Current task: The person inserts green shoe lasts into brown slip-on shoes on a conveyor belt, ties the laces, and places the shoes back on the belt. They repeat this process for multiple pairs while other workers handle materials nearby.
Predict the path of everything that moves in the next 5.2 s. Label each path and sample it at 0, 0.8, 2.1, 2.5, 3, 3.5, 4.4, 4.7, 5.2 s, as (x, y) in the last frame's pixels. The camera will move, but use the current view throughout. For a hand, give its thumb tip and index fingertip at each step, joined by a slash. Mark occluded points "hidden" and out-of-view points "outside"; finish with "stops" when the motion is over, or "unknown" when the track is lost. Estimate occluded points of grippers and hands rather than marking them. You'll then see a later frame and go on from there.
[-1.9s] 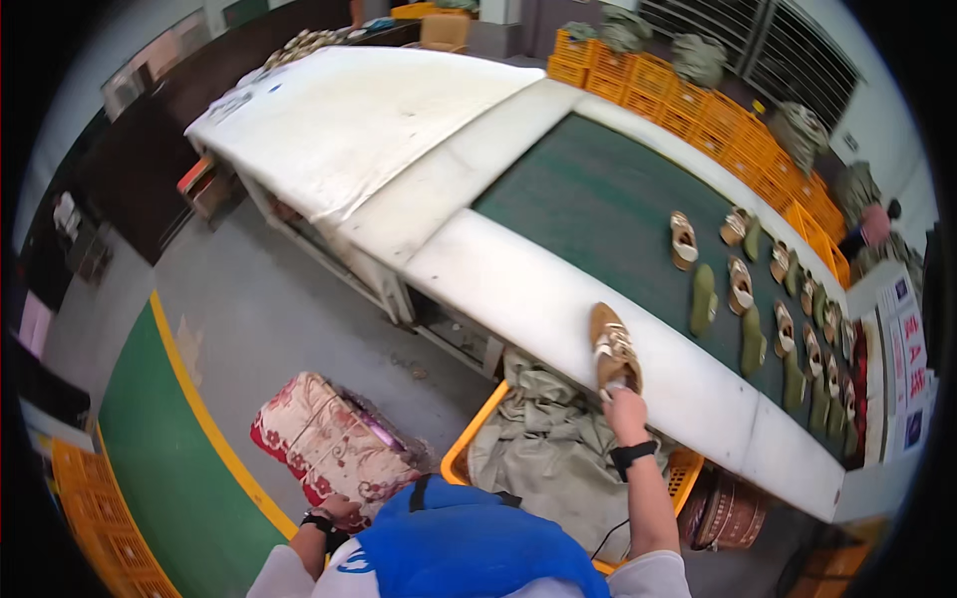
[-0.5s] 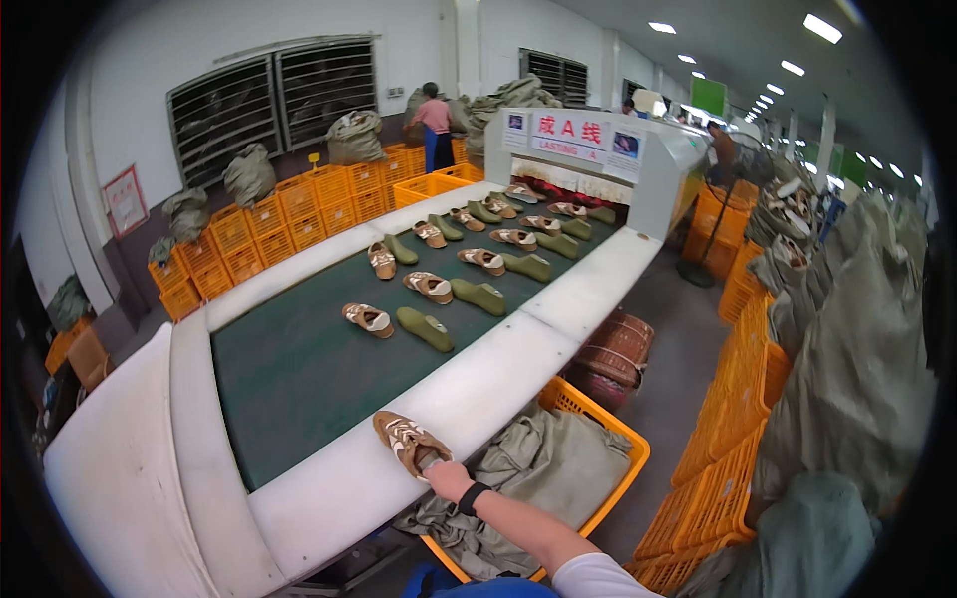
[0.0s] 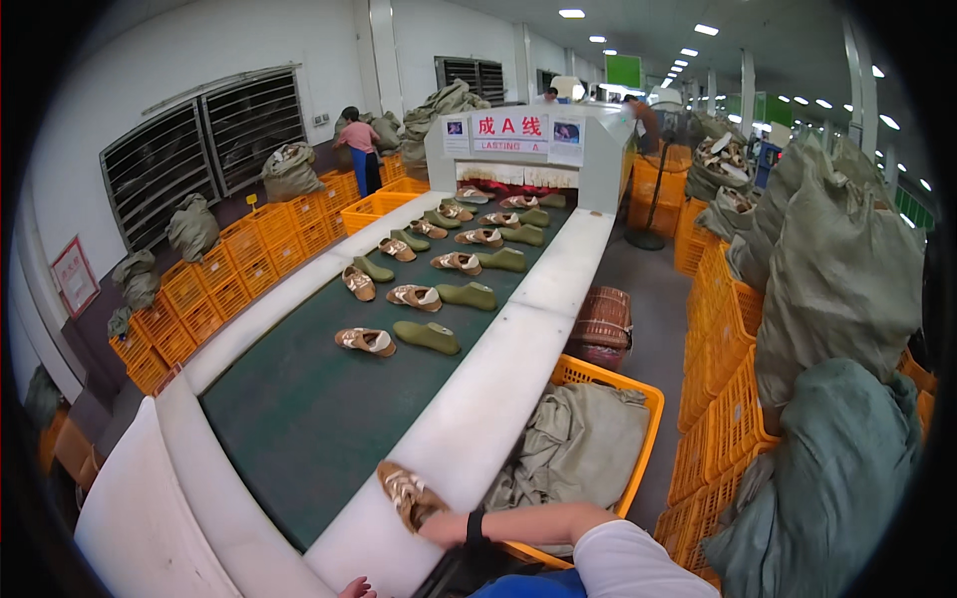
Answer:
brown sneaker with white stripes: (411, 498) (337, 553) (295, 546) (300, 557) (299, 562) (295, 561) (297, 562) (295, 561) (267, 543)
left hand: (371, 593)/(364, 579) (348, 560)/(331, 548) (275, 543)/(273, 536) (268, 548)/(277, 541) (267, 552)/(275, 545) (264, 550)/(272, 544) (265, 552)/(264, 538) (263, 550)/(262, 537) (259, 535)/(254, 532)
right hand: (443, 538)/(437, 538) (373, 565)/(334, 543) (289, 532)/(289, 525) (293, 536)/(297, 530) (291, 541)/(295, 534) (287, 539)/(292, 532) (292, 542)/(294, 533) (291, 542)/(293, 532) (295, 564)/(267, 544)

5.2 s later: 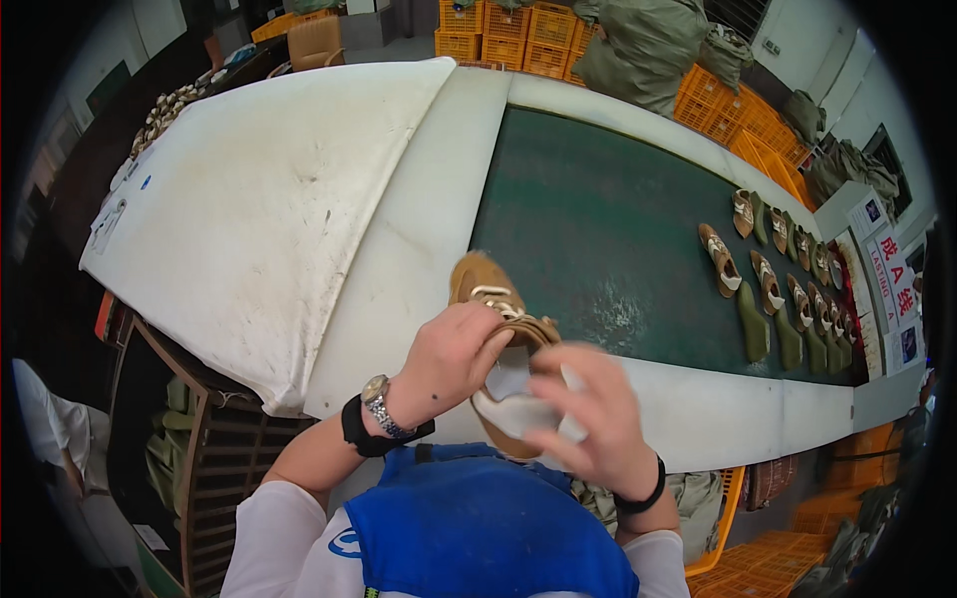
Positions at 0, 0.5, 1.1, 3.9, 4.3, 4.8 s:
brown sneaker with white stripes: (505, 351) (524, 398) (525, 388) (528, 355) (522, 350) (513, 348)
left hand: (510, 334)/(506, 322) (524, 381)/(526, 399) (527, 382)/(531, 397) (525, 346)/(506, 327) (524, 342)/(504, 325) (513, 343)/(494, 322)
right hand: (525, 431)/(534, 386) (541, 461)/(551, 414) (538, 462)/(552, 412) (527, 437)/(547, 379) (525, 433)/(544, 376) (518, 430)/(536, 373)

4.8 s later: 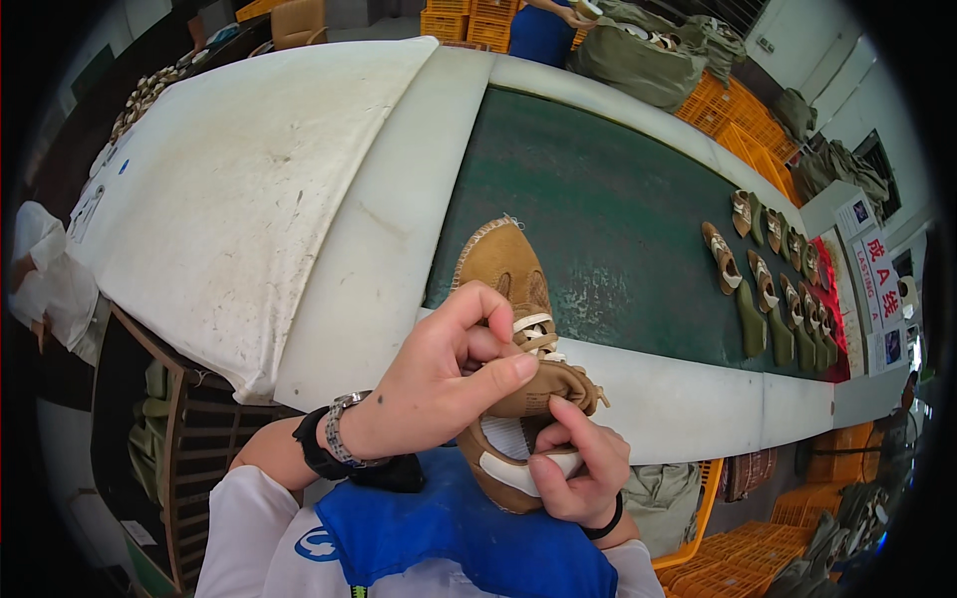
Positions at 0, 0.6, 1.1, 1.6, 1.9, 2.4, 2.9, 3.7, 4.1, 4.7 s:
brown sneaker with white stripes: (520, 368) (486, 390) (470, 391) (479, 397) (480, 396) (477, 390) (477, 387) (477, 388) (474, 369) (495, 315)
left hand: (523, 365)/(499, 337) (500, 338)/(482, 316) (461, 352)/(471, 344) (471, 362)/(482, 357) (474, 362)/(485, 357) (471, 351)/(483, 351) (470, 349)/(484, 346) (472, 353)/(483, 349) (472, 362)/(471, 329) (477, 333)/(485, 322)
right hand: (522, 457)/(547, 396) (502, 374)/(511, 347) (510, 357)/(491, 352) (529, 372)/(504, 366) (535, 369)/(509, 363) (530, 364)/(506, 358) (528, 358)/(505, 352) (528, 360)/(506, 356) (507, 350)/(500, 340) (457, 399)/(474, 384)

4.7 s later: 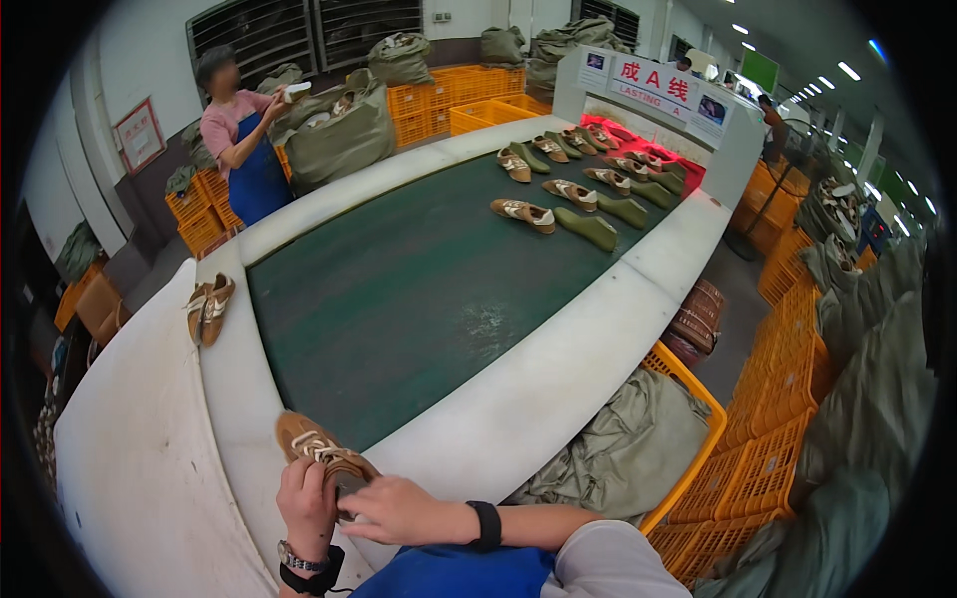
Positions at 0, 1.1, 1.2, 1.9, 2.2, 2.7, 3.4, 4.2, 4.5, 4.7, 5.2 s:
brown sneaker with white stripes: (325, 459) (339, 488) (340, 489) (325, 514) (312, 561) outside (274, 588) stops
left hand: (329, 478)/(322, 469) (312, 485)/(319, 487) (306, 481)/(313, 484) (335, 505)/(332, 504) (282, 554)/(279, 542) outside/(233, 585) (241, 573)/(264, 572) stops
right hand: (355, 529)/(357, 511) (356, 535)/(344, 525) (356, 531)/(342, 521) (347, 514)/(331, 493) (295, 530)/(306, 529) (259, 573)/(282, 578) (260, 566)/(273, 562) stops

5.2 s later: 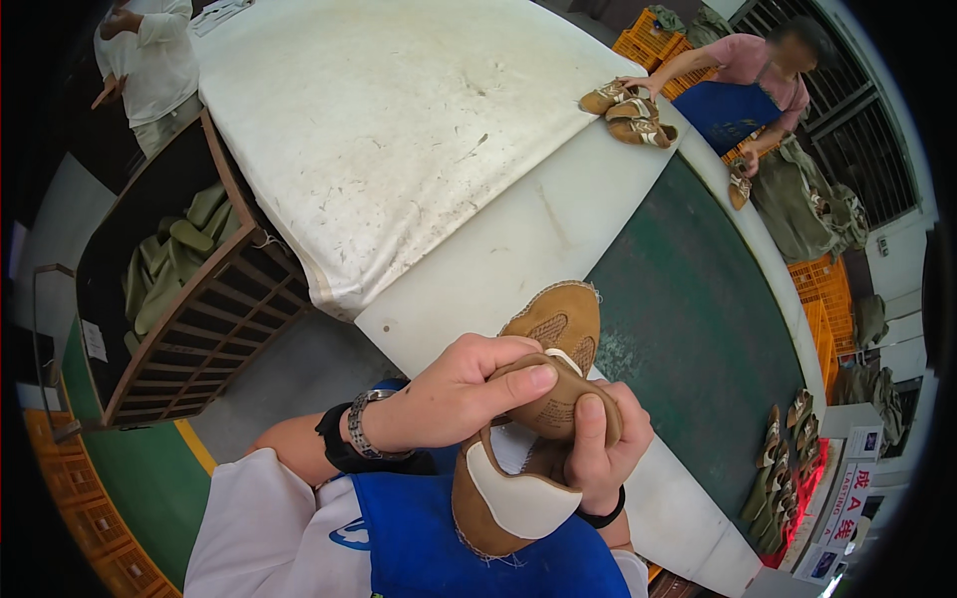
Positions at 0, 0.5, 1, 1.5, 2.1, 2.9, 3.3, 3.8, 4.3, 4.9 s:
brown sneaker with white stripes: (535, 413) (536, 416) (527, 395) (579, 442) (574, 444) (653, 463) (653, 467) (664, 461) (678, 484) (694, 491)
brown sneaker with white stripes: (641, 132) (641, 132) (641, 132) (641, 132) (641, 132) (641, 132) (641, 132) (490, 359) (495, 340) (550, 356)
brown sneaker with white stripes: (607, 97) (607, 97) (607, 97) (503, 150) (531, 175) (553, 302) (571, 323) (596, 327) stops
brown sneaker with white stripes: (631, 112) (631, 112) (631, 112) (631, 112) (521, 218) (468, 330) (476, 338) stops
left hand: (551, 370)/(553, 394) (550, 377)/(545, 402) (500, 347)/(512, 318) (529, 192)/(541, 149) (549, 183)/(548, 161) (519, 312)/(544, 331) (535, 341)/(555, 349) (580, 399)/(594, 375) (567, 343)/(566, 325) (644, 420)/(658, 378)
right hand: (578, 397)/(572, 399) (574, 404)/(570, 403) (562, 365)/(562, 371) (587, 459)/(595, 449) (572, 462)/(581, 452) (647, 485)/(650, 463) (644, 487)/(647, 463) (654, 485)/(658, 464) (674, 507)/(681, 486) (676, 474)/(683, 451)

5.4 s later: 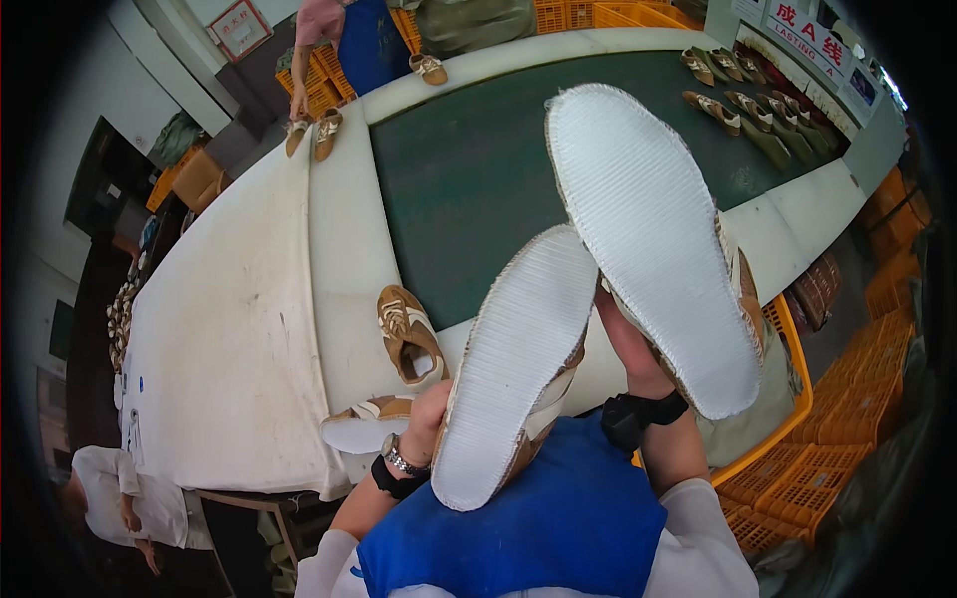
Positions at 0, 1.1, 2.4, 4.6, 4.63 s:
brown sneaker with white stripes: (658, 251) (660, 216) (503, 284) (714, 279) (714, 278)
brown sneaker with white stripes: (516, 366) (513, 361) (450, 313) (486, 353) (485, 354)
left hand: (470, 409)/(474, 389) (442, 398)/(466, 368) (477, 349)/(453, 303) (479, 417)/(468, 371) (477, 418)/(469, 378)
right hand: (672, 274)/(631, 249) (630, 244)/(592, 224) (535, 291)/(519, 268) (696, 323)/(719, 313) (695, 325)/(718, 317)

